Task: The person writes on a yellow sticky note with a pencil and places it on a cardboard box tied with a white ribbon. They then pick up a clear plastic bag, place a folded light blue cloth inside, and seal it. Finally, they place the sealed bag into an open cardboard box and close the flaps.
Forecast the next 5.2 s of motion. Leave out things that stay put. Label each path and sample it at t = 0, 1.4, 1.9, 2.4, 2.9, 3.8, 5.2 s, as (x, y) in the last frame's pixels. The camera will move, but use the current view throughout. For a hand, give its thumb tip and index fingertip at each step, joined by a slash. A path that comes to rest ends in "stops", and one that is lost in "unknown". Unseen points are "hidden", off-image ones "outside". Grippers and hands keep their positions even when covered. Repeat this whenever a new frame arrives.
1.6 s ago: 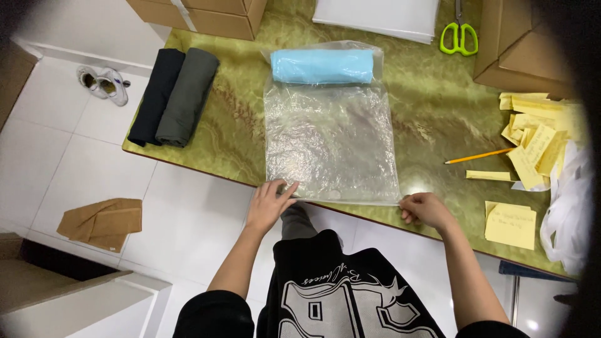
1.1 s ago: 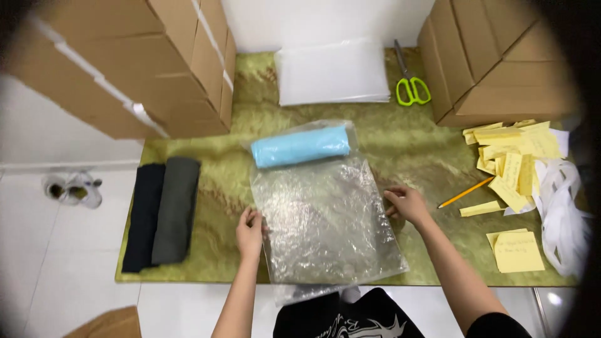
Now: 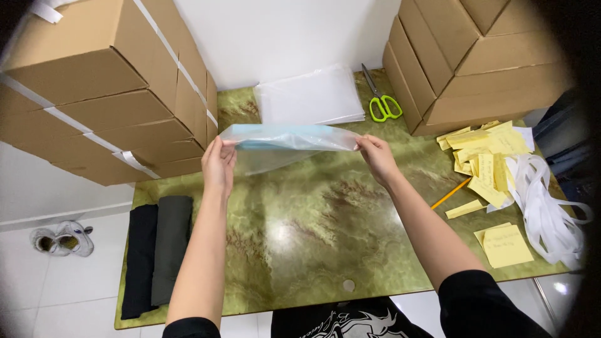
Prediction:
clear plastic bag with rolled light blue cloth: (293, 141) (309, 206) (312, 208) (318, 215) (318, 217) (321, 226) (325, 224)
left hand: (219, 136)/(225, 142) (257, 196)/(256, 205) (263, 196)/(260, 204) (271, 208)/(263, 213) (278, 239)/(273, 242) (257, 243)/(261, 249) (324, 115)/(328, 101)
right hand: (355, 138)/(355, 144) (343, 171)/(352, 171) (341, 181)/(355, 170) (353, 194)/(370, 181) (377, 205)/(380, 206) (384, 214)/(385, 223) (533, 37)/(522, 37)

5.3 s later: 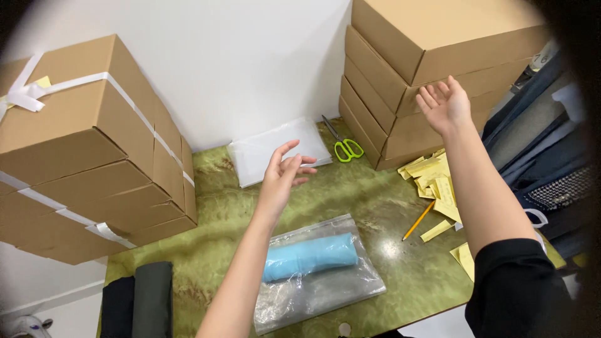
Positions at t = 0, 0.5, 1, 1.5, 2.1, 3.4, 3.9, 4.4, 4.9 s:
clear plastic bag with rolled light blue cloth: (313, 269) (313, 269) (313, 269) (313, 269) (313, 269) (313, 269) (313, 269) (316, 268) (326, 279)
brown cardboard box with hinged lid: (441, 30) (451, 24) (435, 21) (327, 81) (308, 174) (300, 170) (301, 182) stops
left hand: (298, 157)/(298, 143) (296, 149)/(302, 140) (302, 152)/(306, 143) (293, 170)/(256, 151) (255, 228)/(244, 226) (236, 215)/(238, 215) (237, 235)/(241, 229) (263, 262)/(248, 262) (276, 276)/(269, 284)
right hand: (452, 76)/(440, 83) (446, 34)/(449, 67) (405, 74)/(408, 82) (303, 181)/(325, 159) (336, 220)/(335, 225) (285, 81)/(286, 81) (288, 118)/(288, 113) (381, 221)/(391, 214) (357, 253)/(363, 257)

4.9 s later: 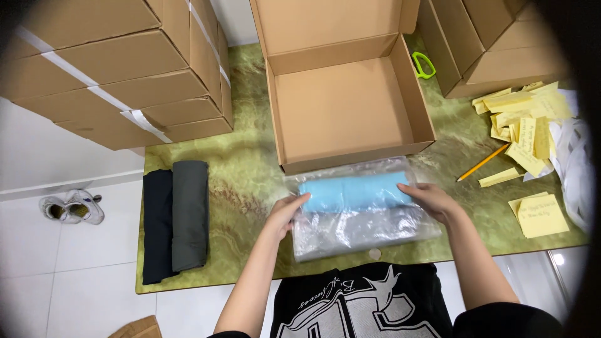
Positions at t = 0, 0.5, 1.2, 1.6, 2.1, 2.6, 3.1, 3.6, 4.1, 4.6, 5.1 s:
clear plastic bag with rolled light blue cloth: (360, 204) (391, 187) (343, 115) (347, 112) (342, 118) (342, 118) hidden hidden hidden hidden hidden
brown cardboard box with hinged lid: (340, 99) (340, 99) (340, 99) (340, 99) (345, 91) (354, 104) (348, 118) (344, 119) (343, 122) (348, 124) (350, 110)
left hand: (311, 192)/(300, 199) (338, 186)/(319, 169) (303, 116)/(290, 112) (304, 116)/(293, 100) (281, 153)/(271, 143) (268, 150)/(263, 143) (256, 166)/(263, 162) (273, 160)/(263, 154) (269, 140)/(266, 141) (267, 130)/(266, 133) (235, 112)/(243, 105)
right hand: (399, 185)/(402, 190) (453, 189)/(449, 181) (387, 99)/(388, 90) (414, 50)/(414, 42) outside (445, 71)/(436, 69) (436, 170)/(467, 142) (410, 189)/(421, 155) (436, 131)/(426, 130) (413, 118)/(414, 123) (457, 95)/(441, 85)

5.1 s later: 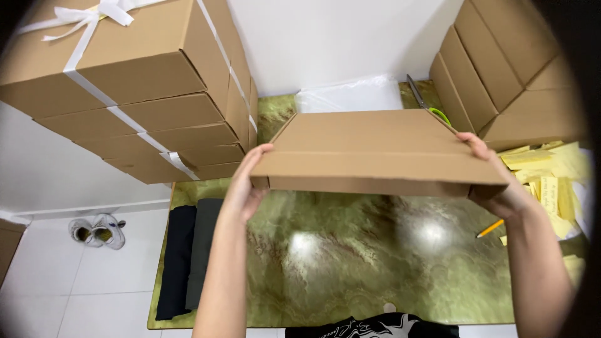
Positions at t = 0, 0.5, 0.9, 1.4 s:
brown cardboard box with hinged lid: (368, 155) (382, 165) (379, 167) (377, 169)
left hand: (263, 155)/(271, 149) (239, 141)/(248, 139) (235, 138)/(272, 133) (272, 172)/(249, 138)
right hand: (471, 149)/(457, 139) (493, 171)/(463, 170) (539, 135)/(469, 144) (486, 193)/(476, 154)

